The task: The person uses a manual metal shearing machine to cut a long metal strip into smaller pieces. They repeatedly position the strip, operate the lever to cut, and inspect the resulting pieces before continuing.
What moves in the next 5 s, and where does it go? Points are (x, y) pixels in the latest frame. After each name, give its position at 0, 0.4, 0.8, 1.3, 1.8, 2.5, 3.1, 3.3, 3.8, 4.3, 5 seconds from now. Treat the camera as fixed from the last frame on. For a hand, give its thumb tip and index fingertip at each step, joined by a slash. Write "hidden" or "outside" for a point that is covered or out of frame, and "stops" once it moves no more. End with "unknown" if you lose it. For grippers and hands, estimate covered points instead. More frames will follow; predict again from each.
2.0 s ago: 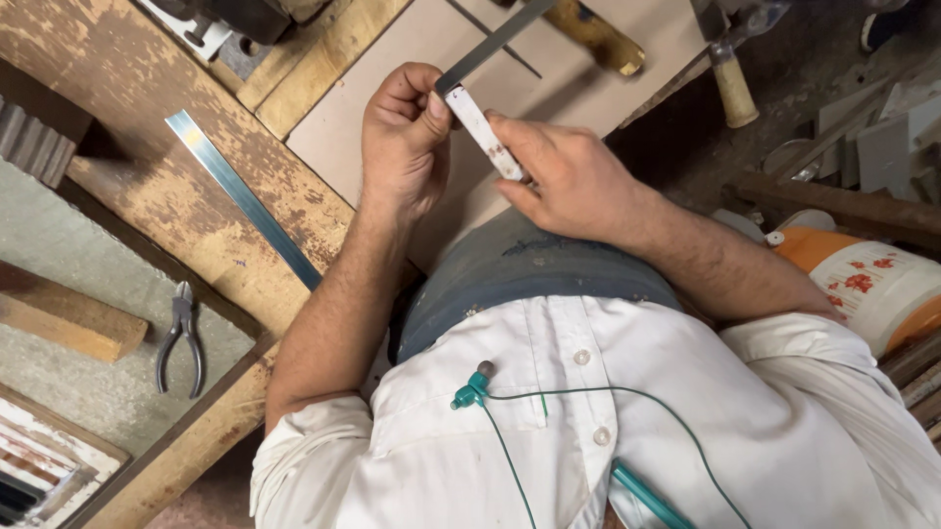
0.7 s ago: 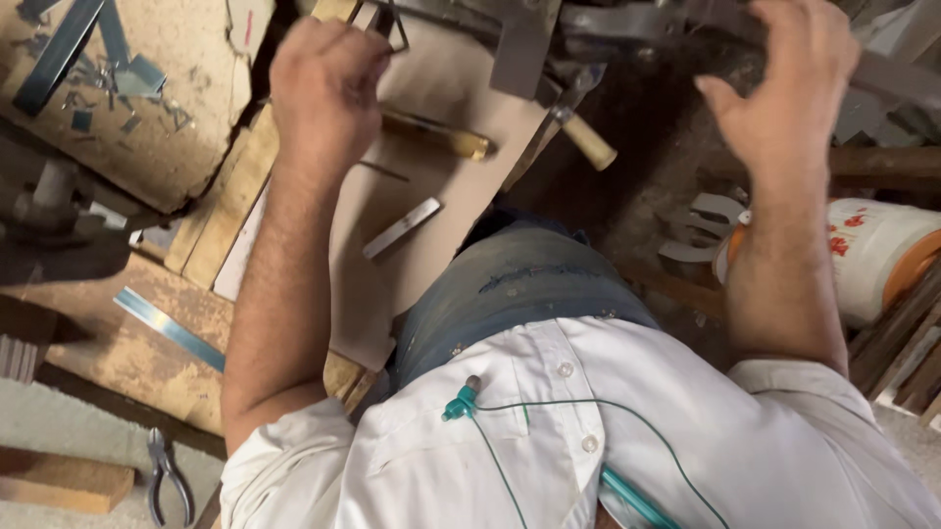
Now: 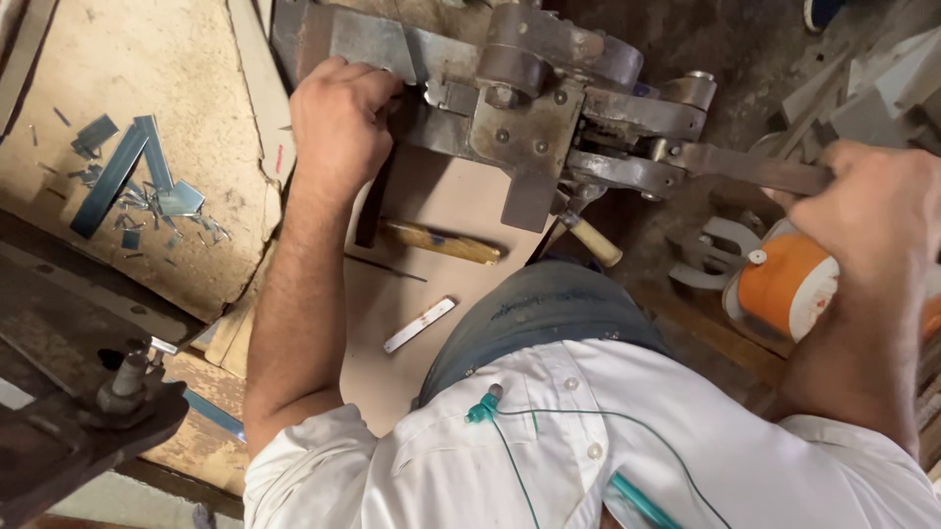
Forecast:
bent dark steel strip: (403, 88) (408, 79) (411, 89) (419, 155) (438, 401) (394, 348) (399, 338) (401, 343) (427, 362) (422, 375) (434, 198)
white rectangular template block: (419, 325) (419, 325) (419, 325) (419, 325) (419, 325) (439, 331) (450, 337) (453, 336) (466, 322) (457, 326) (425, 333)
long steel machine lever: (809, 179) (795, 183) (801, 186) (790, 185) (697, 226) hidden hidden hidden hidden hidden (805, 170)
left hand: (377, 100)/(393, 91) (381, 100)/(396, 93) (383, 105)/(395, 99) (382, 197)/(411, 178) (422, 413)/(426, 403) (428, 363)/(387, 345) (424, 358)/(395, 339) (430, 362)/(396, 339) (419, 377)/(412, 360) (415, 371)/(420, 369) (425, 218)/(427, 199)
right hand: (764, 192)/(820, 179) (759, 207)/(803, 191) (760, 200)/(792, 185) (734, 198)/(777, 175) (501, 361)/(479, 332) (453, 348)/(436, 339) (473, 362)/(457, 352) (478, 360)/(461, 350) (471, 329)/(453, 323) (459, 340)/(459, 341) (722, 183)/(756, 144)

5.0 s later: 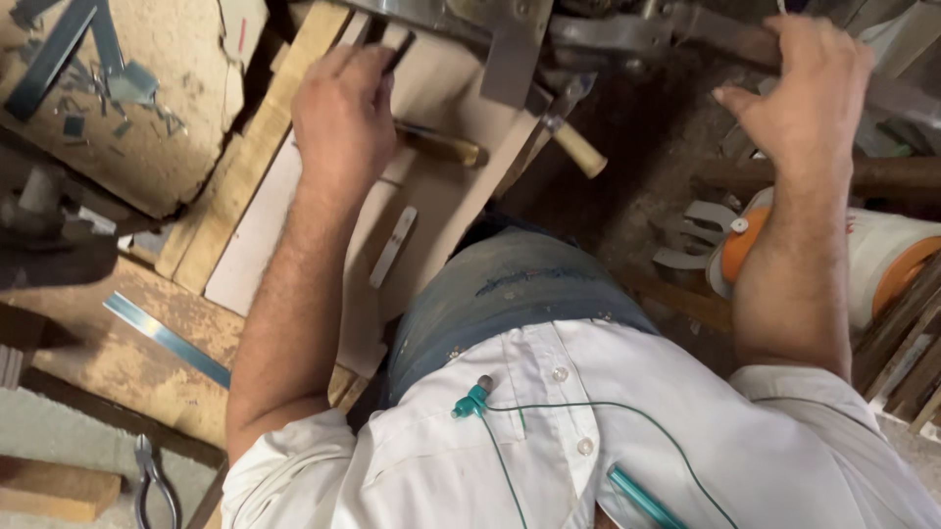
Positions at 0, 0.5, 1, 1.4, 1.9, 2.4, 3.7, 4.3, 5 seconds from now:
bent dark steel strip: (397, 56) outside outside outside outside outside outside (422, 292) (374, 246)
white rectangular template block: (393, 245) (393, 245) (393, 245) (393, 245) (393, 245) (393, 245) (393, 245) (393, 245) (415, 243)
long steel machine lever: (823, 69) (808, 77) (806, 79) (811, 76) (810, 85) (809, 84) (803, 108) (817, 54) (817, 54)
left hand: (385, 82)/(387, 54) outside outside outside outside outside outside (395, 311)/(406, 301) (407, 270)/(370, 249)
right hand: (727, 90)/(773, 38) (795, 100)/(829, 83) (777, 91)/(815, 72) (782, 93)/(828, 69) (786, 108)/(823, 87) (782, 101)/(814, 89) (766, 124)/(800, 107) (486, 245)/(456, 209) (440, 237)/(428, 226)

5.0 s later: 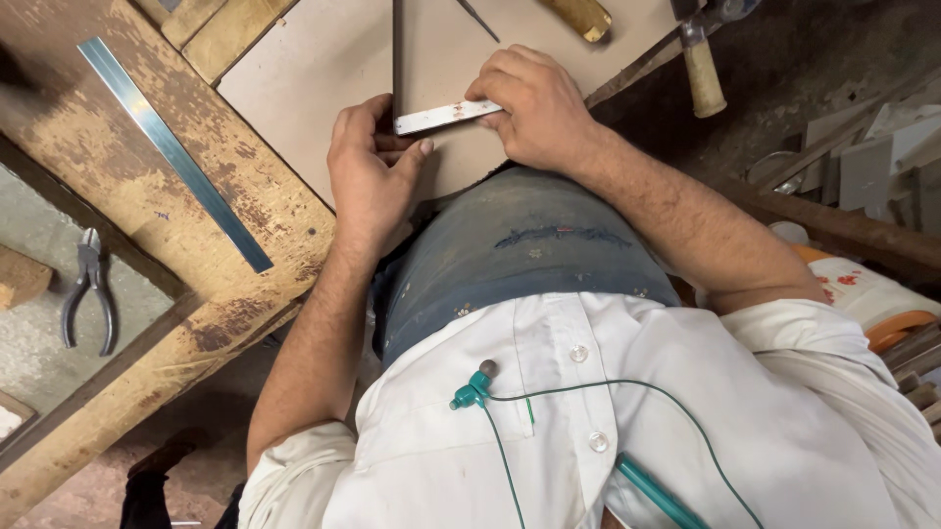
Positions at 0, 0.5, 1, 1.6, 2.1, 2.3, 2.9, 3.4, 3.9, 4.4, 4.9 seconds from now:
bent dark steel strip: (397, 97) (413, 77) (434, 82) (472, 136) (531, 176) (533, 178) hidden hidden outside outside outside
white rectangular template block: (448, 115) (453, 125) (484, 106) (528, 134) (556, 162) (557, 164) (519, 132) (486, 86) (440, 96) stops
left hand: (426, 143)/(390, 98) (426, 128)/(404, 87) (428, 125)/(427, 88) (479, 147)/(456, 131) (487, 198)/(504, 182) (488, 211)/(530, 199) (469, 176)/(495, 169) (448, 142)/(462, 145) outside outside outside
right hand: (480, 119)/(474, 99) (494, 148)/(469, 119) (514, 106)/(506, 83) (501, 180)/(539, 105) (546, 213)/(559, 142) (548, 216)/(558, 145) (524, 183)/(517, 115) (488, 117)/(499, 120) (760, 33)/outside (886, 126)/(927, 132) (936, 157)/outside

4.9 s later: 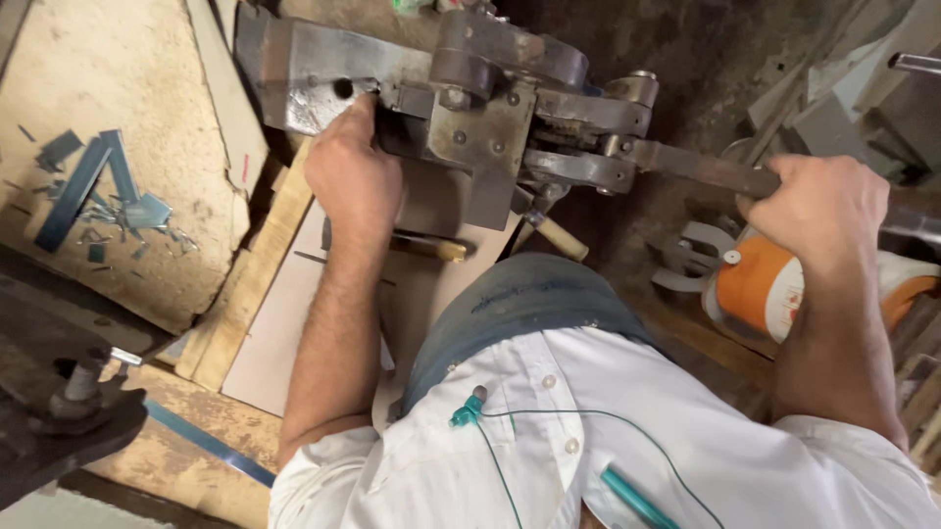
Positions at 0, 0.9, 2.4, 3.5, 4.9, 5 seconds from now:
bent dark steel strip: (373, 97) (340, 102) (369, 403) (359, 346) (328, 309) (342, 287)
white rectangular template block: (385, 353) (385, 353) (385, 353) (400, 342) (412, 320) (417, 323)
long steel machine lever: (772, 184) (764, 176) (738, 148) stops
left hand: (362, 138)/(367, 97) (366, 133)/(370, 98) (351, 411)/(357, 395) (368, 377)/(351, 356) (343, 341)/(329, 337) (358, 314)/(339, 310)
right hand: (752, 197)/(768, 182) (757, 204)/(774, 185) (439, 348)/(418, 334) (417, 348)/(397, 341) (438, 341)/(426, 322) (452, 335)/(440, 310)

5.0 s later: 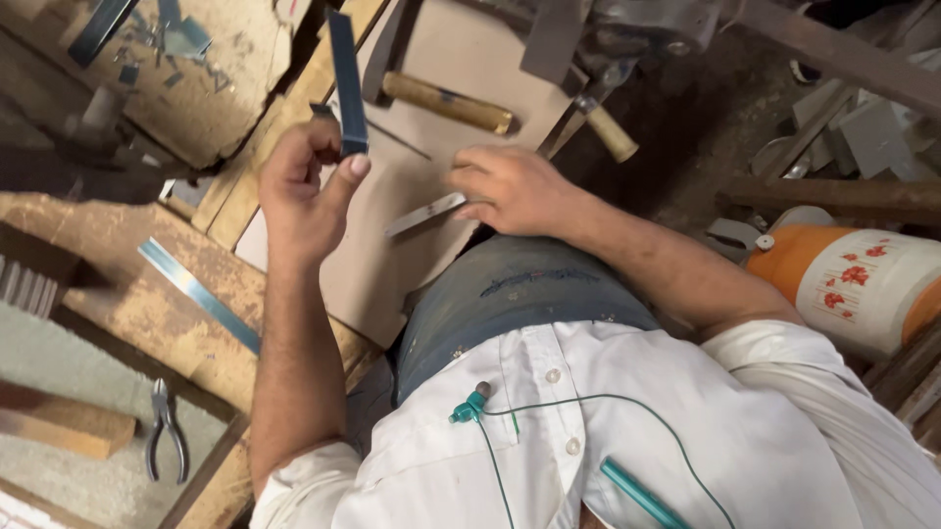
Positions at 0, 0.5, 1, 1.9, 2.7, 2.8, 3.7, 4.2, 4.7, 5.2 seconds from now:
bent dark steel strip: (351, 118) outside outside outside outside outside (291, 173) (310, 254) (343, 210) (356, 174)
white rectangular template block: (429, 213) (405, 227) (405, 227) (405, 227) (405, 227) (405, 227) (405, 227) (400, 218) (403, 209) (416, 192)
long steel machine lever: (860, 62) (861, 79) (886, 112) (872, 132) (869, 133) (862, 125) (785, 34) stops
left hand: (365, 155)/(344, 145) outside outside outside outside outside (261, 200)/(259, 169) (329, 269)/(298, 251) (353, 230)/(333, 209) (349, 203)/(340, 180)
right hand: (466, 211)/(458, 178) (776, 81)/(840, 44) (865, 106)/(899, 95) (854, 136)/(879, 114) (836, 136)/(866, 107) (825, 136)/(857, 105) (498, 197)/(499, 173) (403, 220)/(388, 199) (394, 202)/(376, 181) (410, 183)/(398, 167)

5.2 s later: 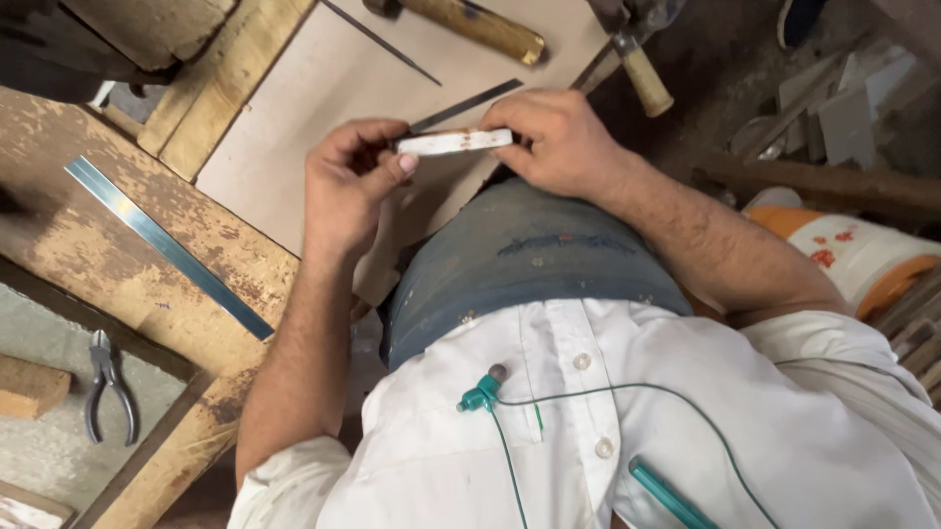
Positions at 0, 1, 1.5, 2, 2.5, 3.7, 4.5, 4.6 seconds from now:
bent dark steel strip: (426, 123) (460, 104) (359, 109) (441, 98) outside outside outside outside
white rectangular template block: (454, 143) (485, 130) (464, 136) (431, 139) (440, 132) stops
long steel machine lever: (915, 37) (915, 37) (915, 37) (915, 37) (915, 37) outside outside outside
left hand: (415, 158)/(404, 128) (415, 114)/(428, 113) (342, 108)/(354, 105) (403, 52)/(426, 81) outside outside outside outside
right hand: (492, 144)/(484, 124) (536, 148)/(545, 131) (505, 167)/(514, 143) (483, 155)/(476, 128) (635, 63)/(648, 25) (897, 79)/outside (910, 84)/outside (916, 87)/outside

